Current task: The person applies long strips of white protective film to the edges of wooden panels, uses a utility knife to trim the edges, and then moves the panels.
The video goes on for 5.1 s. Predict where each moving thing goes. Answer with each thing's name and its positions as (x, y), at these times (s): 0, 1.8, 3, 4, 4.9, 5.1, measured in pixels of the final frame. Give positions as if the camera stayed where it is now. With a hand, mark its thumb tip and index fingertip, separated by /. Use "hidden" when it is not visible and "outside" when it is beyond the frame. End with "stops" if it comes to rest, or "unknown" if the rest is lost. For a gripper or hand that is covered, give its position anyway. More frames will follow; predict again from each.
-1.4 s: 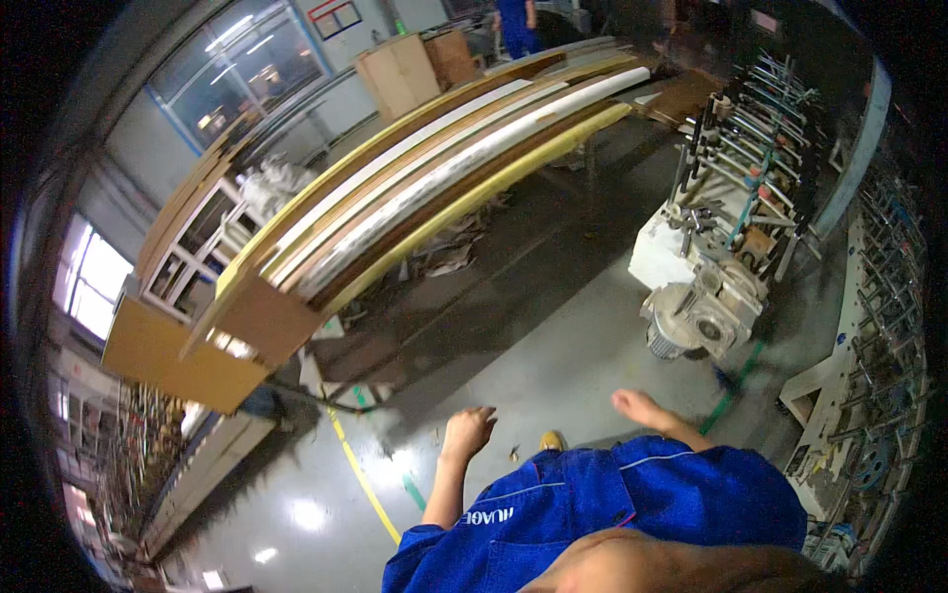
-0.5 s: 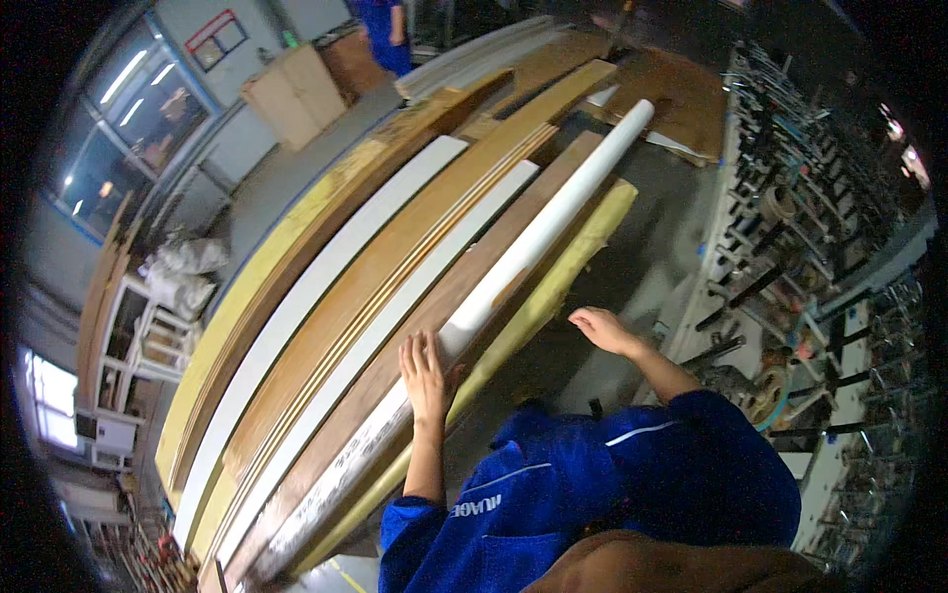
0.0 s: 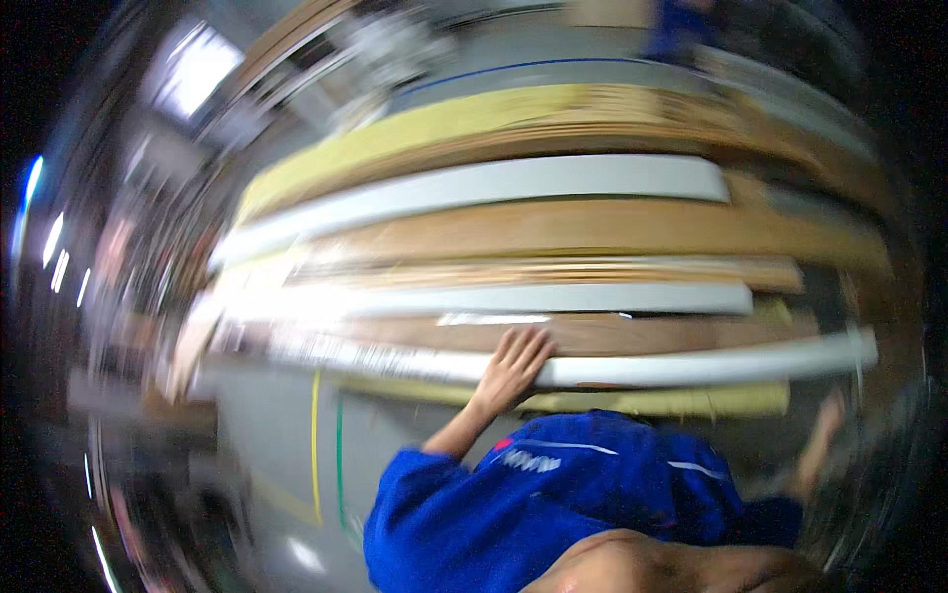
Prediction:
long brown board with white film facing: (504, 271) (504, 271) (569, 270) (519, 222) (516, 230) (502, 230)
left hand: (530, 369)/(547, 343) (625, 327)/(596, 316) (669, 319)/(653, 303) (461, 264)/(493, 232) (566, 228)/(576, 237) (590, 240)/(581, 249)
right hand: (827, 388)/(832, 382) (809, 373)/(806, 374) (775, 286)/(771, 258) (868, 214)/(869, 168) (689, 195)/(707, 210) (685, 205)/(692, 218)

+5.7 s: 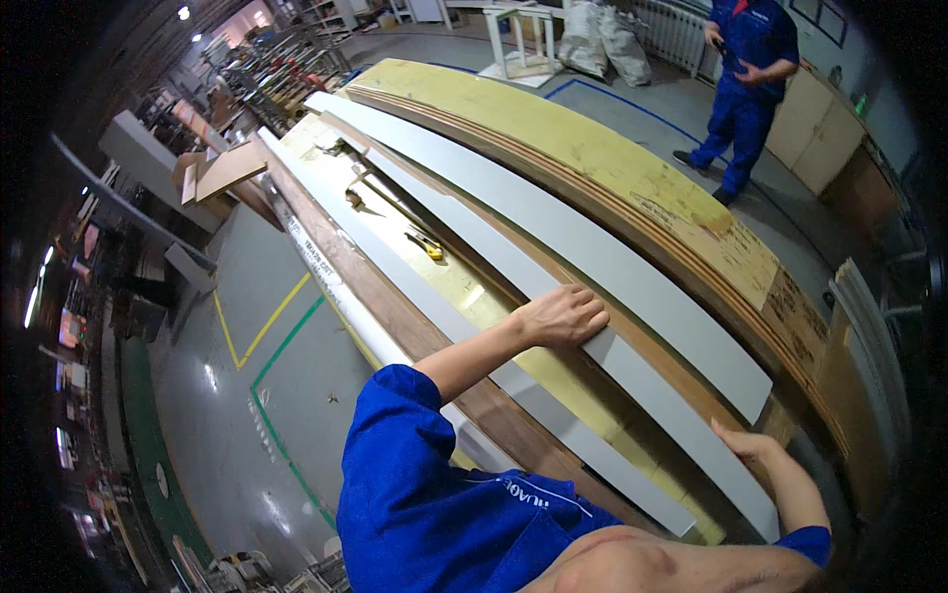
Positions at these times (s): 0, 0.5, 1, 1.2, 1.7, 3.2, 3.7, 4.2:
long brown board with white film facing: (555, 294) (577, 295) (552, 291) (538, 260) (479, 215) (458, 202) stops
left hand: (593, 326)/(594, 318) (628, 376)/(634, 331) (541, 285)/(534, 270) (421, 215)/(418, 214) (346, 166)/(354, 168) (338, 131)/(337, 138) stops
right hand: (714, 421)/(704, 438) (755, 422)/(761, 404) (719, 433)/(742, 406) (731, 426)/(749, 406) (644, 289)/(657, 271) (501, 209)/(512, 225) stops

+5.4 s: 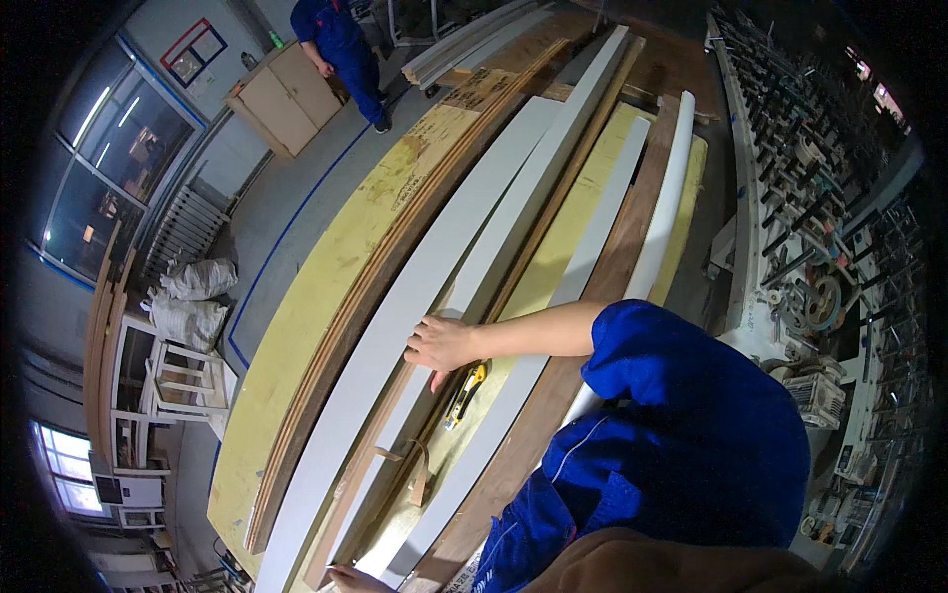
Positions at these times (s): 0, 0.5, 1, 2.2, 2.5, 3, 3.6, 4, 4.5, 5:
long brown board with white film facing: (481, 282) (485, 274) (460, 358) (436, 399) (456, 369) (448, 368) stops
stack of long white panels: (507, 400) (507, 400) (507, 400) (507, 400) (507, 400) (507, 400) (456, 489) (450, 491) (296, 373) (176, 326)
long white film strip with tan tape: (367, 482) (376, 475) (387, 507) (427, 499) (445, 481) (438, 467) stops
left hand: (330, 566)/(329, 563) (346, 535)/(357, 543) (352, 564)/(378, 579) (474, 508)/(472, 511) (523, 477)/(512, 485) (466, 545)/(444, 542) (451, 527)/(415, 522) (439, 536)/(400, 533) (253, 474)/(212, 463) (357, 503)/(319, 489)
right hand: (438, 390)/(423, 351) (441, 390)/(425, 349) (526, 431)/(486, 395) (446, 414)/(419, 386) (439, 430)/(408, 409) (511, 412)/(490, 398) (566, 340)/(532, 321) (578, 324)/(551, 299) (482, 195)/(444, 164) (356, 84)/(342, 79)

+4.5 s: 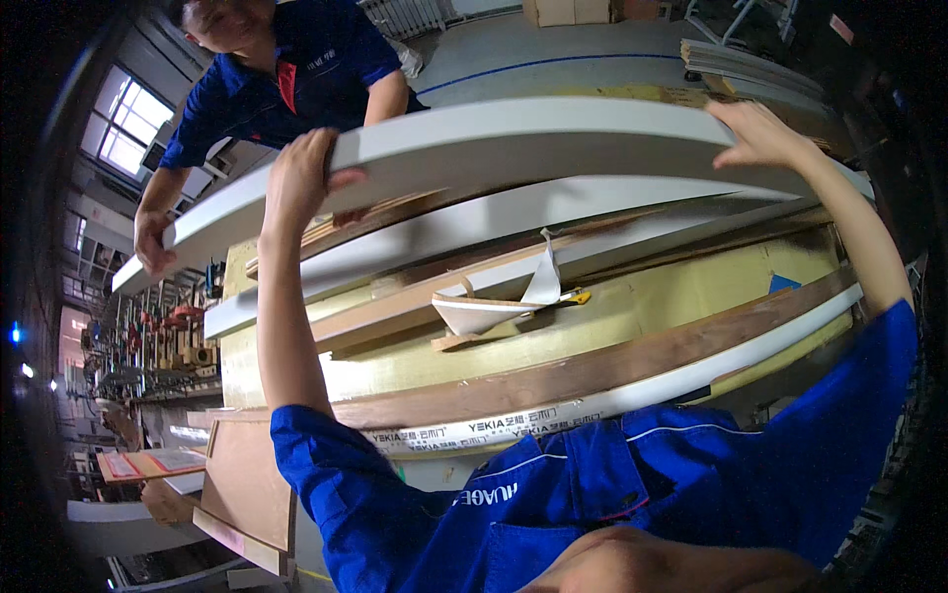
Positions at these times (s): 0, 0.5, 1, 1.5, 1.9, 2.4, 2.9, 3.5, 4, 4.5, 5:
long brown board with white film facing: (592, 245) (592, 245) (561, 256) (600, 241) (604, 238) (627, 219) (669, 224) (687, 221) (680, 221) (649, 229) (646, 233)
stack of long white panels: (474, 141) (377, 43) (488, 121) stops
long white film strip with tan tape: (501, 308) (501, 308) (460, 311) (458, 342) (616, 297) (705, 252) (698, 278) (899, 254) (707, 286) (683, 274) (683, 274)
thin sliver of white film: hidden hidden hidden hidden hidden hidden hidden hidden hidden (620, 220) (696, 163)
left hand: (365, 173)/(335, 137) (401, 285)/(381, 248) (421, 280)/(417, 282) (427, 274)/(425, 279) (410, 275)/(412, 281) (471, 255)/(464, 249) (577, 221)/(569, 227) (575, 231)/(556, 226) (594, 279)/(572, 255) (596, 211)/(586, 217) (594, 216)/(586, 229)
right hand: (723, 162)/(717, 119) (688, 15)/(680, 3) (458, 324)/(472, 291) (428, 315)/(444, 324) (645, 304)/(651, 313) (710, 263)/(713, 228) (658, 268)/(662, 269) (904, 255)/(904, 248) (754, 292)/(752, 280) (621, 223)/(629, 216) (700, 146)/(706, 150)

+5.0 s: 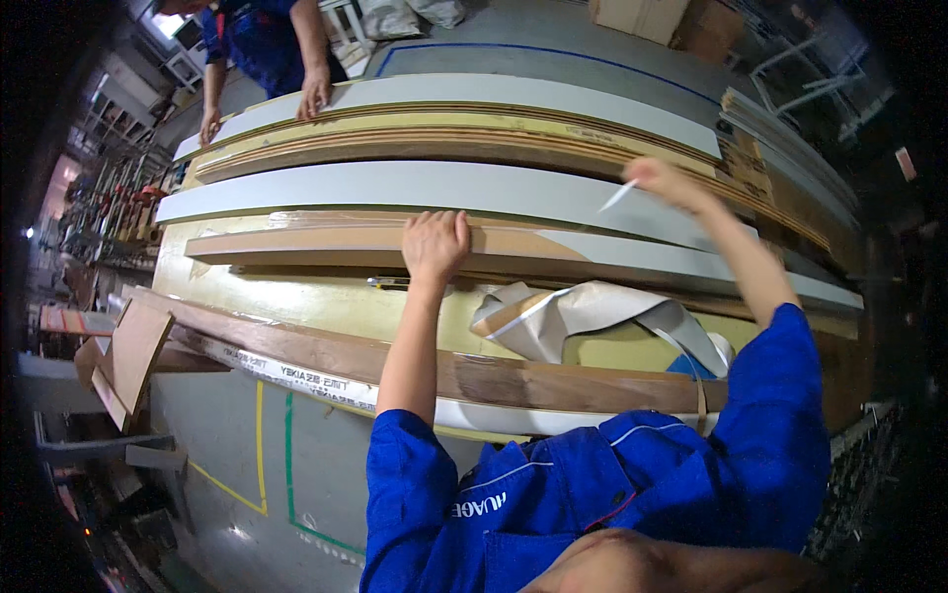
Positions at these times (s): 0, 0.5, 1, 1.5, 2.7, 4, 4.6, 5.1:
long brown board with white film facing: (541, 252) (588, 253) (595, 253) (534, 251) (508, 243) (502, 243) (483, 240) (480, 240)
thin sliver of white film: (618, 196) (649, 218) hidden hidden hidden hidden hidden hidden
tapered white film piece: hidden hidden hidden hidden (635, 258) (622, 259) (612, 261) (607, 260)
left hand: (460, 215)/(452, 227) (525, 234)/(506, 218) (546, 263)/(524, 220) (448, 261)/(420, 216) (453, 280)/(459, 215) (452, 275)/(461, 216) stops
right hand: (630, 177)/(637, 185) (688, 161)/(691, 184) (891, 327)/(893, 327) (543, 270)/(558, 235) (536, 257)/(542, 248) (511, 274)/(513, 270) (511, 273)/(510, 270) (519, 288)/(527, 280)

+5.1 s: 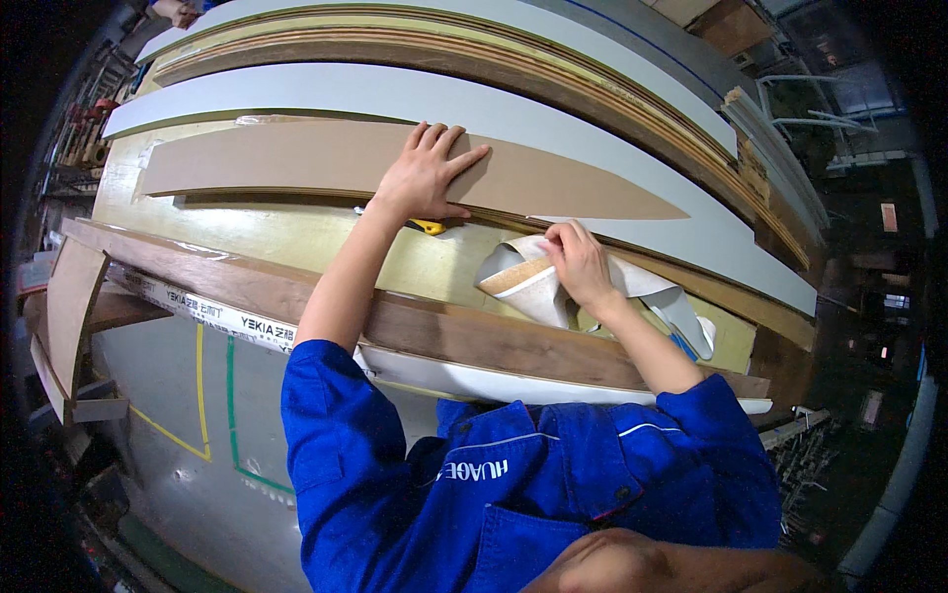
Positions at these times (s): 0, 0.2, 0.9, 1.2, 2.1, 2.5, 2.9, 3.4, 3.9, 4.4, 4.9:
long brown board with white film facing: (504, 178) (506, 179) (505, 177) (504, 178) (502, 176) (503, 175) (514, 179) (560, 186) (597, 204) (669, 228) (706, 250)
tapered white film piece: (644, 233) (644, 232) (640, 232) (641, 231) (644, 231) (645, 231) (630, 236) (633, 232) (745, 279) (771, 306) (755, 286)
left hand: (466, 207)/(489, 146) (464, 208)/(490, 145) (463, 209)/(490, 144) (462, 208)/(489, 144) (465, 210)/(489, 145) (465, 210)/(488, 145) (462, 210)/(487, 146) (519, 249)/(536, 164) (537, 230)/(557, 159) (662, 272)/(678, 213) (702, 284)/(727, 233)
right hand: (542, 240)/(551, 233) (530, 226)/(517, 233) (527, 214)/(516, 218) (529, 218)/(513, 220) (520, 221)/(510, 230) (528, 214)/(513, 223) (610, 265)/(603, 278) (565, 222)/(564, 244) (820, 339)/(815, 332) (733, 298)/(766, 271) (760, 278)/(760, 282)

